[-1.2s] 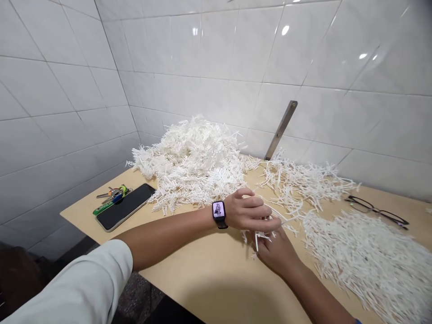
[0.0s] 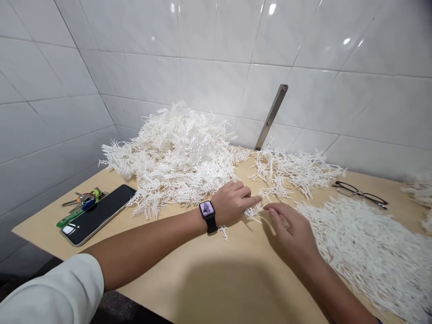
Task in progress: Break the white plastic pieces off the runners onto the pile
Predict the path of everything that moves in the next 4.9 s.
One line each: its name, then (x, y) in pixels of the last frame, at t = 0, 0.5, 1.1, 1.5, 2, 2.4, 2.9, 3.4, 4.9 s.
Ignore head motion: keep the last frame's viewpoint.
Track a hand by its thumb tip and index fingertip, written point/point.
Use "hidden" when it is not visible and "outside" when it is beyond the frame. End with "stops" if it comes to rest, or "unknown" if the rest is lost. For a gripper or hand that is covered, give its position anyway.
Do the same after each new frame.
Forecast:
white branched plastic runner: (251, 213) (254, 221) (257, 219) (252, 219) (248, 224) (239, 212) (239, 209) (256, 213) (244, 208)
left hand: (254, 205)/(263, 199) (256, 210)/(269, 203) (260, 216)/(270, 214) (257, 214)/(260, 214) (262, 238)/(252, 229) (262, 202)/(245, 210) (259, 206)/(256, 208) (260, 216)/(273, 204) (254, 194)/(247, 200)
right hand: (274, 209)/(266, 209) (254, 214)/(257, 223) (260, 217)/(257, 224) (259, 215)/(257, 226) (256, 222)/(261, 240) (269, 213)/(269, 229) (266, 215)/(259, 222) (268, 208)/(263, 215) (275, 210)/(274, 228)

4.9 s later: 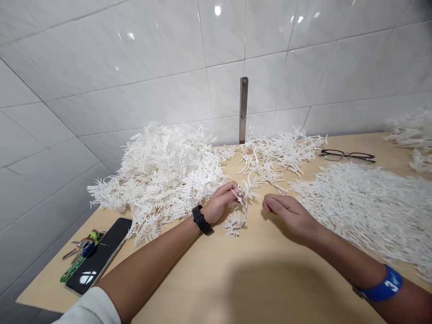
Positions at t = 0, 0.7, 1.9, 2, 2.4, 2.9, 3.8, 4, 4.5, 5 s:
white branched plastic runner: (240, 207) (254, 213) (252, 240) (250, 240) (248, 244) (242, 224) (249, 230) (246, 232) (264, 227) (262, 234)
left hand: (244, 191)/(240, 198) (252, 195)/(251, 189) (258, 217)/(259, 222) (260, 221)/(259, 224) (262, 219)/(256, 225) (248, 190)/(243, 192) (260, 211)/(261, 215) (254, 208)/(259, 211) (253, 203)/(249, 212) (258, 210)/(254, 216)
right hand: (268, 200)/(273, 217) (268, 201)/(266, 209) (257, 219)/(266, 226) (258, 222)/(264, 229) (262, 223)/(274, 230) (285, 194)/(284, 199) (267, 203)/(264, 208) (257, 213)/(263, 214) (265, 202)/(265, 204) (258, 210)/(262, 220)

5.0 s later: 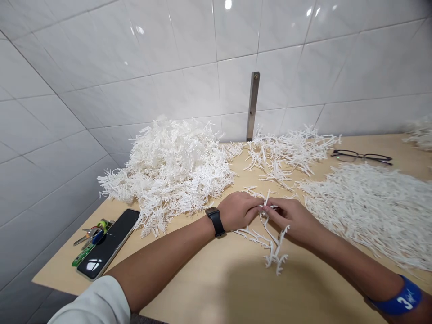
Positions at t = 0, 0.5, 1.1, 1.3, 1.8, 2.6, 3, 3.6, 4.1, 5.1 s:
white branched plastic runner: (269, 232) (265, 233) (248, 229) (241, 218) (265, 228) (264, 228) (265, 231) (266, 233) (251, 236) (274, 226)
left hand: (265, 207)/(261, 213) (273, 213)/(261, 215) (261, 199)/(259, 208) (255, 192)/(253, 201) (266, 200)/(258, 207) (266, 201)/(258, 208) (270, 205)/(260, 210) (272, 207)/(258, 214) (269, 215)/(258, 221) (264, 198)/(269, 200)
right hand: (265, 208)/(269, 218) (261, 212)/(272, 224) (270, 206)/(276, 222) (279, 196)/(283, 206) (269, 201)/(272, 214) (267, 208)/(270, 215) (259, 214)/(274, 219) (262, 211)/(271, 223) (262, 216)/(275, 229) (274, 198)/(275, 205)

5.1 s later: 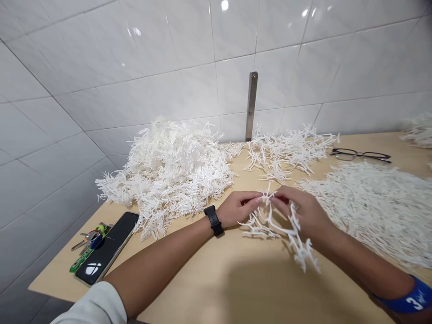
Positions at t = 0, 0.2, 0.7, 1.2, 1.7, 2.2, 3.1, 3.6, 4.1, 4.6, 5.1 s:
white branched plastic runner: (275, 227) (267, 227) (274, 222) (273, 221) (268, 231) (253, 219) (268, 225) (269, 234) (270, 233) (263, 235) (266, 235)
left hand: (265, 199)/(269, 201) (264, 198)/(271, 190) (263, 203)/(267, 203) (266, 203)/(262, 203) (269, 207)/(265, 210) (259, 191)/(259, 192) (270, 204)/(266, 202) (271, 208)/(265, 209) stops
right hand: (275, 198)/(276, 205) (265, 210)/(275, 218) (273, 198)/(273, 199) (271, 198)/(272, 201) (265, 206)/(270, 214) (274, 202)/(271, 203) (262, 208)/(269, 213) (263, 211)/(272, 225) (262, 210)/(272, 221) (261, 212)/(278, 225) (261, 210)/(271, 222)

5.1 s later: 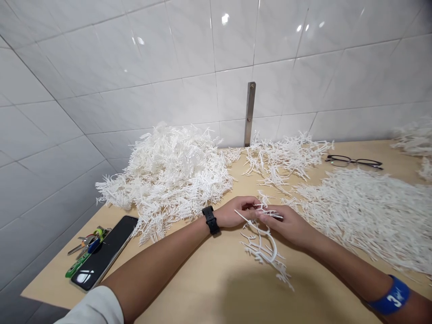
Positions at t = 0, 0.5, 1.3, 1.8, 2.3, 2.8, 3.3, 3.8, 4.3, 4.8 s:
white branched plastic runner: (265, 239) (263, 241) (264, 226) (265, 222) (262, 227) (255, 235) (251, 216) (265, 232) (271, 236) (250, 247)
left hand: (269, 215)/(264, 213) (269, 216)/(262, 217) (265, 204)/(258, 204) (269, 204)/(260, 202) (269, 210)/(261, 206) (263, 210)/(260, 210) (253, 202)/(252, 206) (261, 203)/(255, 204) (263, 217)/(274, 219) (266, 216)/(257, 222)
right hand: (260, 214)/(269, 226) (260, 215)/(276, 228) (257, 204)/(264, 216) (260, 201)/(266, 212) (257, 208)/(260, 215) (255, 209)/(267, 220) (264, 208)/(277, 223) (291, 194)/(284, 195) (261, 217)/(269, 228) (263, 219)/(279, 237)

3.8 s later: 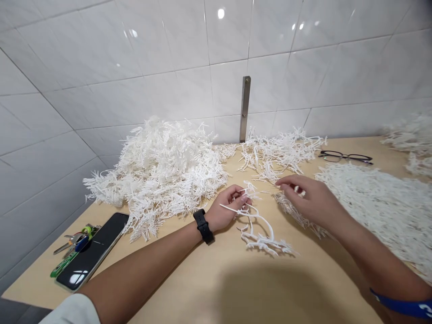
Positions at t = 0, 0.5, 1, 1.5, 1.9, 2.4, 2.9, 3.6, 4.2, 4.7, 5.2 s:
white branched plastic runner: (258, 225) (264, 229) (243, 240) (223, 205) (236, 226) (267, 238) (260, 245) (248, 244) (242, 137) (256, 150) hidden
left hand: (255, 197)/(249, 199) (257, 211)/(267, 212) (259, 209)/(251, 216) (239, 194)/(235, 199) (253, 203)/(245, 211) (261, 206)/(253, 217) (261, 213)/(258, 223) (257, 212)/(254, 224) (241, 139)/(243, 141) (240, 161)/(241, 163) (186, 210)/(191, 197)
right hand: (284, 188)/(278, 189) (255, 211)/(262, 221) (257, 212)/(272, 230) (297, 187)/(296, 194) (271, 195)/(267, 190) (255, 211)/(267, 220) (255, 214)/(262, 230) (266, 214)/(269, 227) (330, 207)/(307, 187) (279, 212)/(274, 196) (277, 267)/(263, 242)

